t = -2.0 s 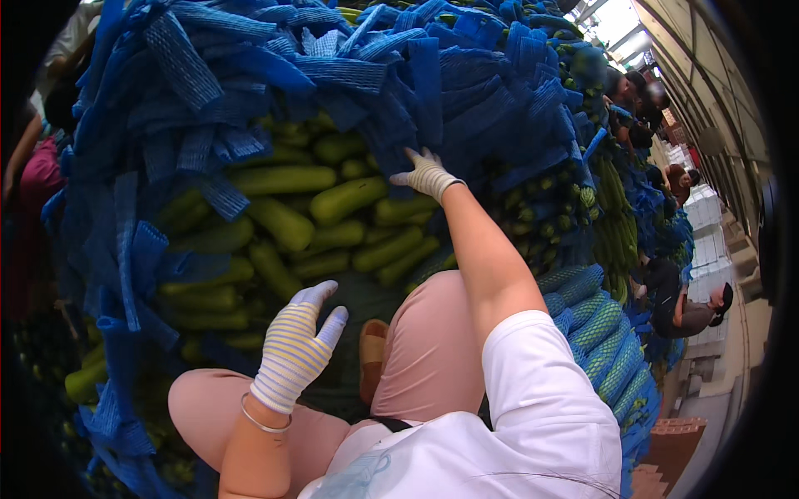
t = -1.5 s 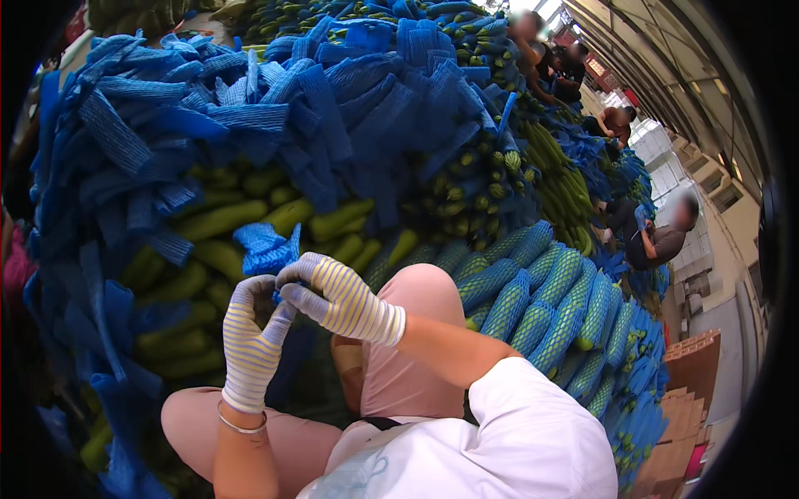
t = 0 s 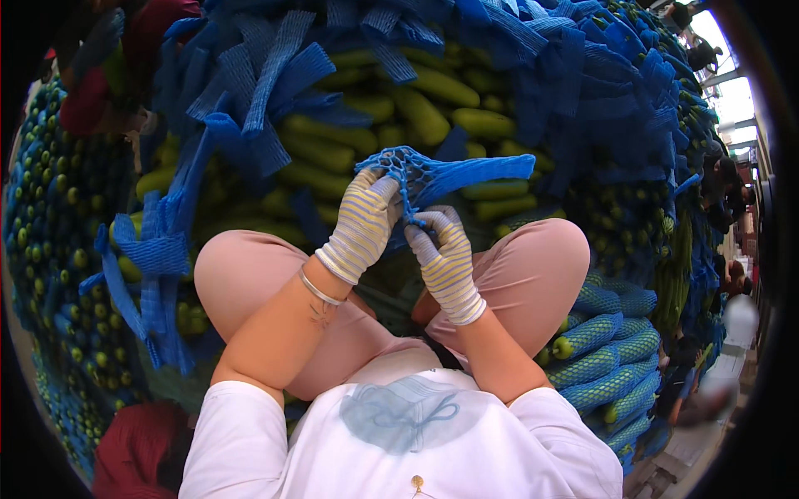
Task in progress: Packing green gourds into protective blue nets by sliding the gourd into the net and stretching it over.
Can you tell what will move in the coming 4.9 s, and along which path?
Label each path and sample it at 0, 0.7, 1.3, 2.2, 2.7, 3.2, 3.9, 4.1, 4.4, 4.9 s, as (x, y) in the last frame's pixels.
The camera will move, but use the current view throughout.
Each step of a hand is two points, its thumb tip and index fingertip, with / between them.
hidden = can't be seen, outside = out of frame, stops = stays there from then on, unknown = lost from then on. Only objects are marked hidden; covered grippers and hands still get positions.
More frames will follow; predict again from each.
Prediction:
blue foam net sleeve: (431, 175) (379, 207) (310, 228) (348, 249) (435, 224) (538, 230) (656, 396) (646, 395) hidden hidden
green gourd: (331, 132) (331, 132) (311, 123) (410, 175) (441, 224) (587, 268) (653, 400) (643, 398) hidden hidden
left hand: (399, 176)/(412, 160) (415, 205)/(424, 170) (317, 144)/(336, 152) (396, 184)/(393, 162) (414, 229)/(422, 205) (453, 318)/(475, 270) (438, 194)/(448, 170) (436, 201)/(445, 181) (460, 200)/(466, 181) (377, 127)/(384, 116)
right hand: (415, 227)/(413, 220) (366, 283)/(356, 275) (330, 156)/(335, 122) (398, 223)/(405, 200) (470, 170)/(466, 169) (574, 241)/(539, 216) (645, 397)/(658, 403) (644, 389)/(650, 394) (650, 270)/(664, 254) (442, 165)/(449, 155)

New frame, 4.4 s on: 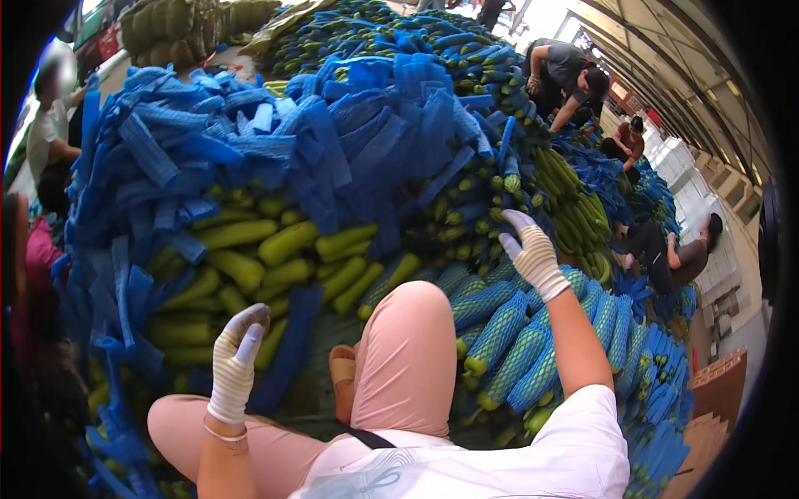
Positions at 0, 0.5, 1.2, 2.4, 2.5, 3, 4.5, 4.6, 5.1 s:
blue foam net sleeve: (290, 343) (290, 343) (283, 324) (281, 337) (275, 342) (302, 283) (288, 322) (278, 333) (253, 348)
left hand: (255, 325)/(260, 307) (191, 302)/(199, 287) (209, 300)/(209, 285) (235, 331)/(238, 332) (240, 329)/(242, 330) (277, 349)/(279, 333) (274, 344)/(280, 335) (273, 357)/(277, 338) (255, 343)/(260, 319)
right hand: (508, 242)/(512, 217) (283, 288)/(288, 275) (286, 318)/(285, 309) (298, 332)/(288, 322) (295, 344)/(291, 331) (280, 330)/(280, 321) (264, 377)/(257, 365) (262, 397)/(254, 387) (259, 428)/(249, 417)

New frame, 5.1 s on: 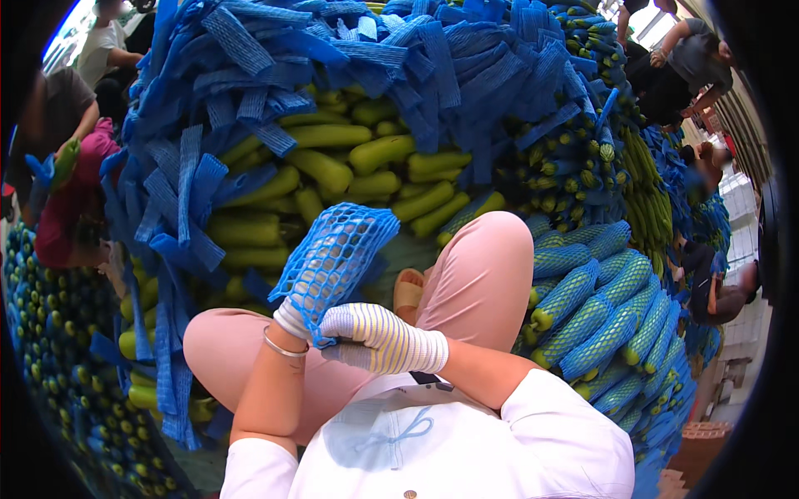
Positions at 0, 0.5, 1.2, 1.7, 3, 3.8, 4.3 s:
blue foam net sleeve: (332, 262) (292, 272) (312, 278) (305, 279) (439, 255) (684, 362) hidden
green gourd: (381, 152) (381, 152) (396, 159) (341, 191) (445, 252) (682, 365) hidden
left hand: (341, 256)/(349, 230) (278, 197)/(299, 190) (352, 249)/(323, 207) (343, 231)/(329, 205) (398, 357)/(406, 290) (327, 231)/(345, 201) (336, 188)/(345, 168)
right hand: (325, 354)/(318, 341) (322, 334)/(312, 326) (383, 148)/(410, 165) (357, 215)/(346, 200) (476, 228)/(433, 216) (688, 339)/(696, 336) (662, 242)/(669, 229)

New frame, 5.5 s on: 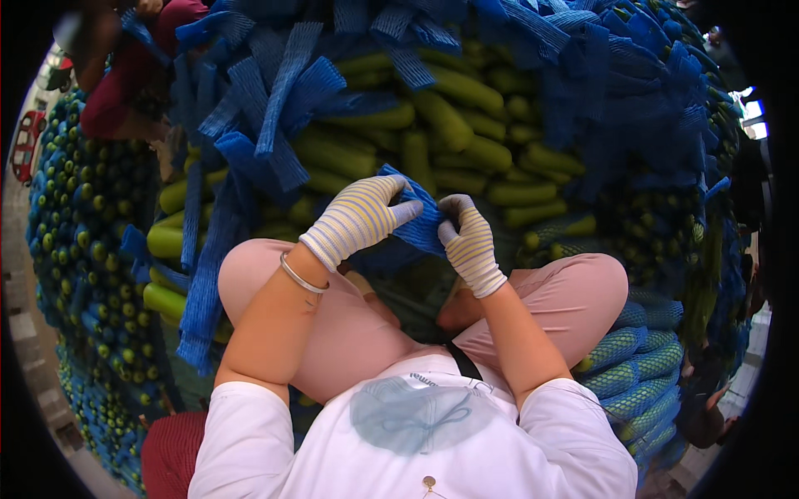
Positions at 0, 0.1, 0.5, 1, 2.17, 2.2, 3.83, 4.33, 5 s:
blue foam net sleeve: (416, 215) (422, 221) (460, 232) (474, 268) (454, 212) (451, 216) (357, 220) (387, 258) (402, 278)
green gourd: hidden hidden hidden hidden hidden hidden (466, 157) (462, 146) (444, 200)
left hand: (417, 206)/(406, 196) (424, 213)/(414, 203) (458, 222)/(455, 219) (463, 250)/(461, 248) (447, 244)/(459, 230) (448, 243)/(459, 227) (436, 181)/(406, 134) (453, 198)/(437, 153) (461, 235)/(465, 209)
right hand: (445, 225)/(442, 206) (448, 229)/(450, 209) (459, 250)/(456, 215) (481, 253)/(458, 231) (450, 252)/(444, 239) (440, 263)/(433, 252) (502, 179)/(491, 140) (460, 207)/(489, 161) (458, 202)/(457, 198)

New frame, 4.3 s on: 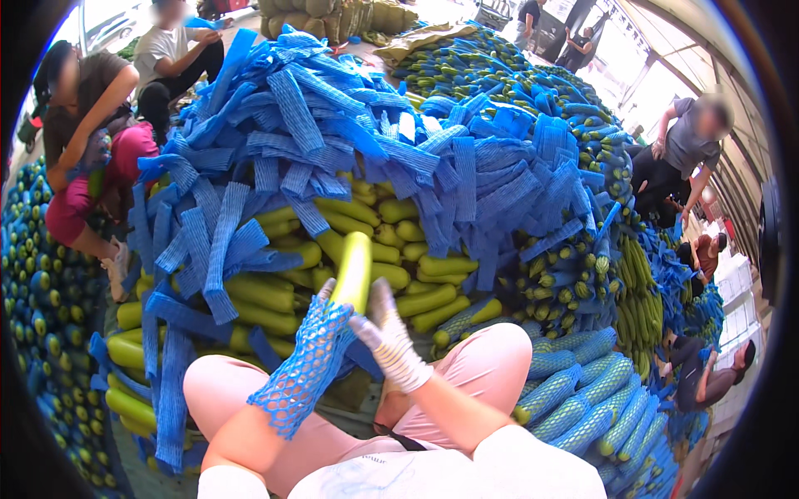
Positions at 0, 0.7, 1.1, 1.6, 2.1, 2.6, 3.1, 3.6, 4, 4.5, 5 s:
blue foam net sleeve: (306, 364) (320, 372) (374, 330) (410, 366) (400, 382) (631, 407) (630, 433) (651, 440) (649, 458) hidden hidden
green gourd: (352, 277) (344, 319) (374, 337) (409, 341) (396, 370) (633, 406) (631, 431) (654, 437) (647, 461) hidden hidden
blue foam net sleeve: hidden hidden hidden hidden hidden (355, 351) (355, 351) (355, 351) (355, 351) (355, 351) (341, 339)
left hand: (351, 316)/(336, 285) (363, 343)/(363, 324) (364, 357)/(370, 333) (376, 367)/(381, 355) (351, 308)/(353, 296) (305, 269)/(312, 249) (314, 263)/(319, 247) (286, 262)/(290, 250) (296, 269)/(299, 255) (323, 259)/(321, 241) (306, 303)/(294, 278)
right hand: (355, 321)/(377, 283) (352, 318)/(352, 315) (406, 283)/(404, 282) (434, 353)/(395, 344) (435, 378)/(382, 368) (638, 406)/(638, 398) (634, 424)/(648, 425) (655, 431)/(671, 435) (643, 455)/(656, 452) (600, 340)/(603, 322) (345, 354)/(365, 338)

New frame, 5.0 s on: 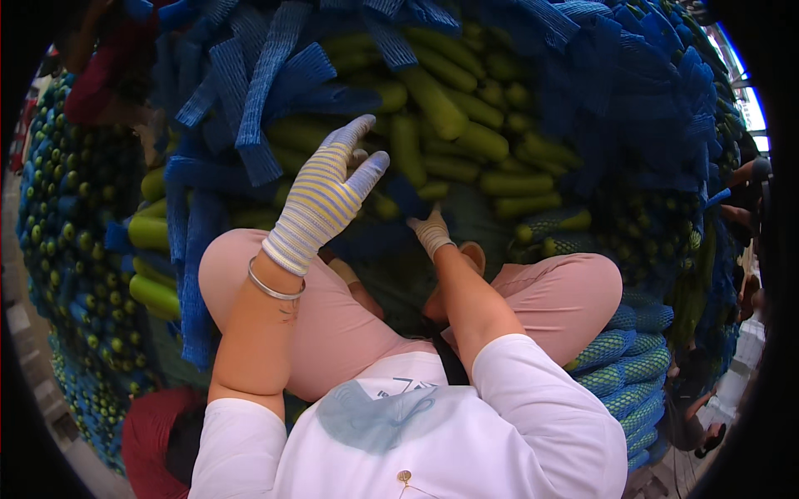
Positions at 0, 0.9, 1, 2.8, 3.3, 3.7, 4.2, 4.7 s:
blue foam net sleeve: (407, 200) (439, 223) (434, 213) (348, 219) (376, 229) (383, 228) (380, 243) (413, 251)
green gourd: (433, 102) (433, 102) (433, 102) (433, 102) (430, 99) (455, 154) (435, 185) (441, 215)
left hand: (379, 161)/(366, 123) (434, 202)/(441, 201) (416, 184)/(424, 181) (405, 157)/(393, 116) (449, 205)/(421, 148) (445, 195)/(427, 155) (452, 241)/(456, 210) (440, 249)/(461, 219)
right hand: (409, 219)/(435, 203) (450, 216)/(448, 178) (455, 215)/(443, 199) (362, 271)/(347, 255) (431, 125)/(451, 106) (459, 190)/(435, 177) (471, 226)/(464, 223) (491, 177)/(486, 172)

